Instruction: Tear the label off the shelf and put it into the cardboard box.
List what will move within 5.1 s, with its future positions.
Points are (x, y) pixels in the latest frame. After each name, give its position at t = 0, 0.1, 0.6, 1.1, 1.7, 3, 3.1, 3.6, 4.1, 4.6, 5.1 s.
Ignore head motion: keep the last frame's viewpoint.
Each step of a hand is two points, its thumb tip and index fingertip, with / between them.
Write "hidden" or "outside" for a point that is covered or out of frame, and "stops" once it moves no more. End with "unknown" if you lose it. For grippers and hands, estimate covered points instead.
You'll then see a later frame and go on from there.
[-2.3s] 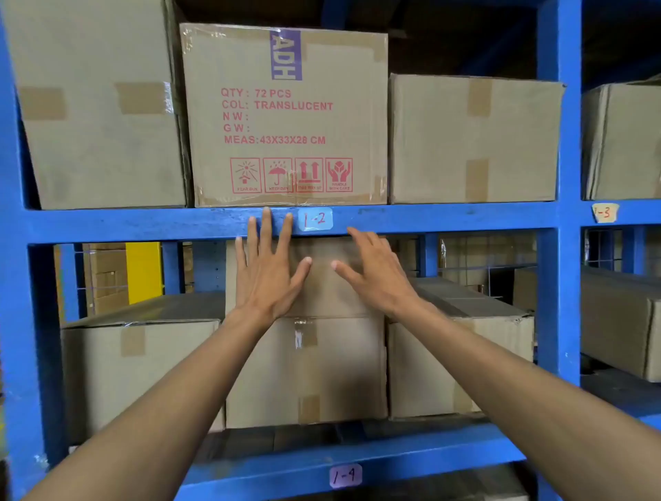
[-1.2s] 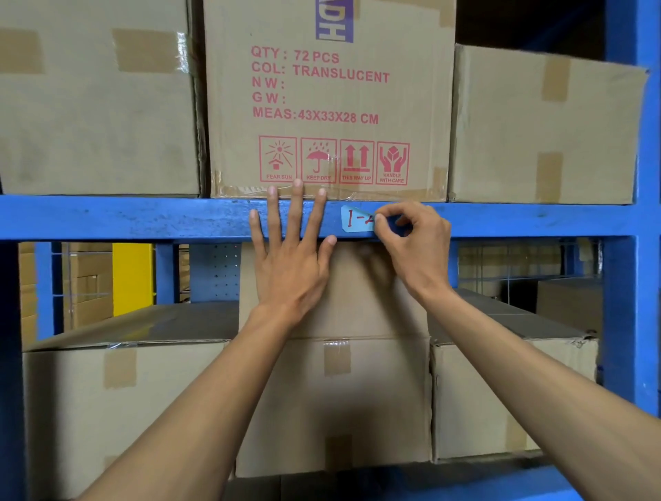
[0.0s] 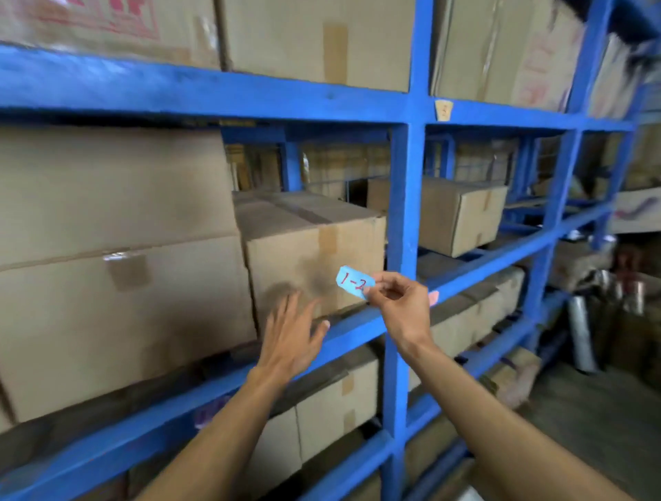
light blue 1-2 label: (355, 283) (380, 314) (420, 360) (480, 423) outside outside stops
left hand: (326, 320)/(319, 295) (346, 343)/(336, 315) (356, 368)/(344, 328) (441, 410)/(436, 384) (432, 426)/(436, 399) (440, 431)/(444, 405) (442, 424)/(441, 404) (432, 367)/(432, 356) (325, 385)/(327, 369) (165, 427)/(155, 404) (172, 427)/(159, 404)
right hand: (366, 292)/(369, 282) (393, 323)/(395, 313) (440, 359)/(440, 352) (495, 417)/(498, 409) (506, 493)/(506, 489) (479, 439)/(476, 440) (480, 420)/(476, 420) (460, 341)/(456, 337) (377, 369)/(372, 359) (227, 418)/(234, 382) (227, 402)/(229, 393)

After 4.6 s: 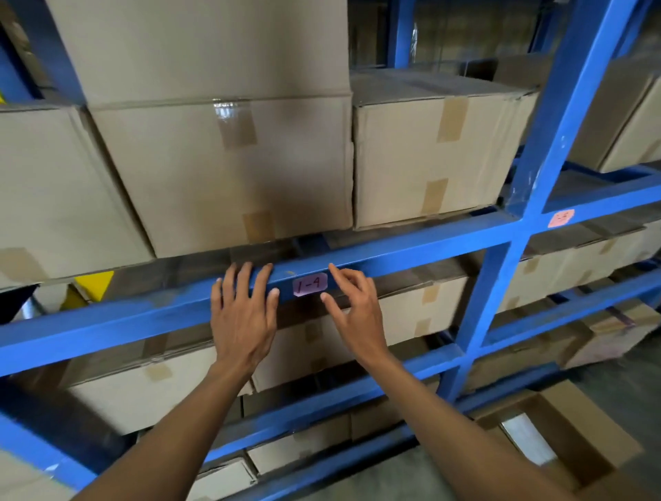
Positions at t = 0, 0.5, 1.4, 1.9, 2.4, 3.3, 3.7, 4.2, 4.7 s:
purple 1-4 label: (310, 284) (310, 284) (385, 283) (545, 341) (577, 412) (540, 447) (533, 488) stops
left hand: (270, 288)/(260, 267) (274, 290)/(262, 268) (338, 296)/(331, 259) (507, 345)/(502, 320) (532, 357)/(529, 338) (513, 364)/(516, 344) (515, 364)/(518, 344) (521, 365)/(528, 341) (545, 325)/(538, 312)
right hand: (324, 293)/(331, 262) (322, 280)/(325, 272) (401, 290)/(402, 283) (580, 342)/(582, 339) (614, 407)/(615, 400) (567, 427)/(567, 428) (568, 426)/(567, 429) (563, 384)/(559, 384) (590, 309)/(585, 306)

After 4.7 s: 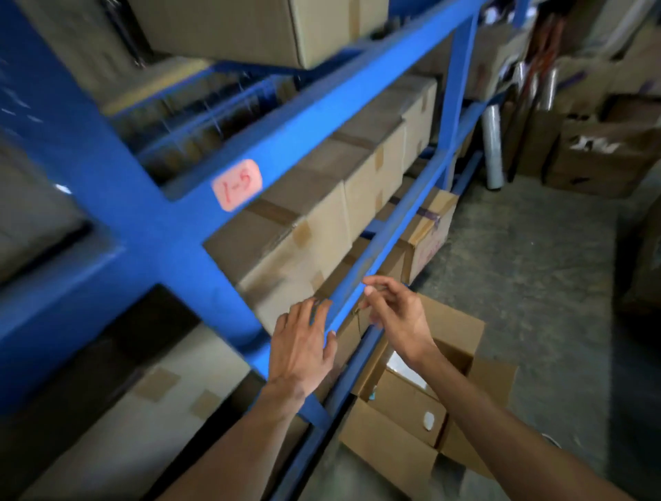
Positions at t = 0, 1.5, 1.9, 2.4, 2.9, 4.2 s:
pink 1-5 label: (238, 185) (262, 195) (388, 271) (426, 353) (416, 361) (400, 383)
left hand: (331, 333)/(323, 309) (191, 246)/(162, 162) (310, 314)/(309, 255) (349, 334)/(347, 300) (354, 342)/(353, 310) (370, 321)/(362, 292)
right hand: (367, 288)/(361, 284) (288, 190)/(284, 188) (412, 258)/(408, 253) (447, 352)/(440, 350) (433, 362)/(424, 361) (405, 299)/(401, 298)

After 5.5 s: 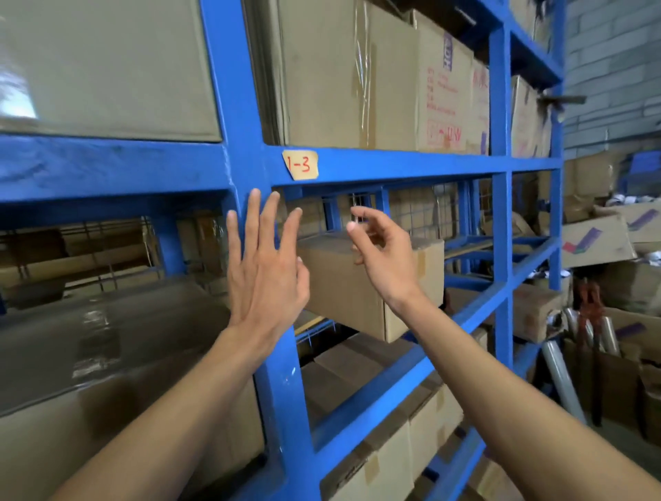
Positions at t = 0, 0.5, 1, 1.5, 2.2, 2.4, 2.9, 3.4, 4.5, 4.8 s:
orange 1-3 label: (301, 164) (299, 166) (344, 213) (411, 373) outside outside outside outside outside outside
left hand: (292, 259)/(289, 210) (280, 261)/(285, 208) (287, 267)/(289, 217) (357, 449)/(352, 388) outside/(402, 500) outside outside outside outside outside
right hand: (349, 224)/(349, 211) (318, 167)/(316, 165) (361, 219)/(358, 217) (430, 374)/(425, 372) outside outside outside outside outside outside

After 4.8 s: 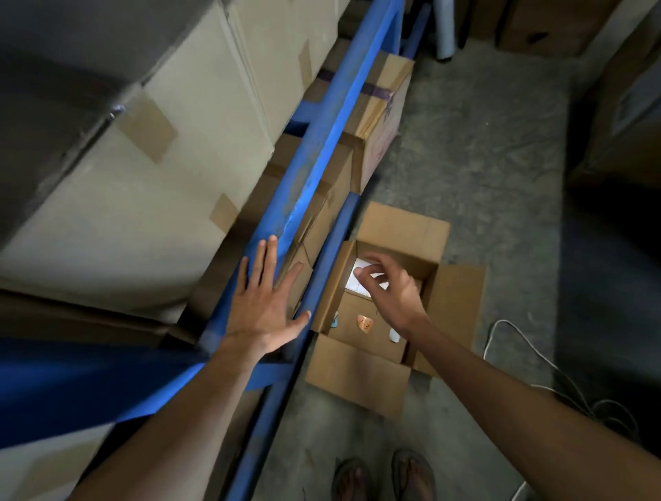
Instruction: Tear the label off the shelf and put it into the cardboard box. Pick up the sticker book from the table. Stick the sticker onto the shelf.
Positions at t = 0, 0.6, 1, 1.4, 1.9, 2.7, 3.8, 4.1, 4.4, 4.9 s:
left hand: (309, 306)/(297, 258) (591, 405)/(570, 363) unknown
right hand: (357, 268)/(363, 257) outside unknown

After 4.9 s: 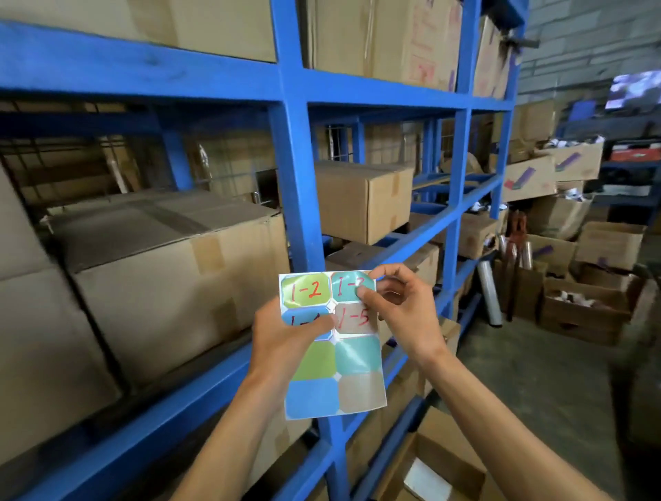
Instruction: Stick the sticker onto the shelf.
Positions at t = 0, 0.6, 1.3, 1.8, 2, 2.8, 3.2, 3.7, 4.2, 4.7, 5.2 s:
sheet of colored numbered stickers: (333, 340) (324, 305) (341, 287) (316, 269) (310, 247) (334, 178) (333, 175) (332, 178) (331, 179) (330, 183) (328, 189)
teal 1-3 sticker: (352, 286) (333, 254) (357, 232) (352, 206) (350, 185) (348, 88) (342, 85) (341, 86) (336, 88) (338, 87) (342, 87)
left hand: (334, 322)/(328, 302) (323, 277)/(314, 271) (339, 264)/(329, 261) (316, 244)/(304, 240) (310, 220)/(299, 212) (333, 152)/(319, 149) (332, 149)/(314, 148) (330, 152)/(312, 152) (328, 153)/(312, 152) (326, 158)/(311, 156) (326, 161)/(308, 160)
right hand: (360, 290)/(368, 280) (340, 250)/(348, 252) (358, 234)/(360, 235) (355, 211)/(360, 210) (353, 185)/(358, 179) (347, 85)/(346, 86) (336, 82)/(339, 82) (334, 84)/(338, 83) (339, 76)/(342, 85) (337, 93)/(352, 86) (328, 73)/(349, 81)

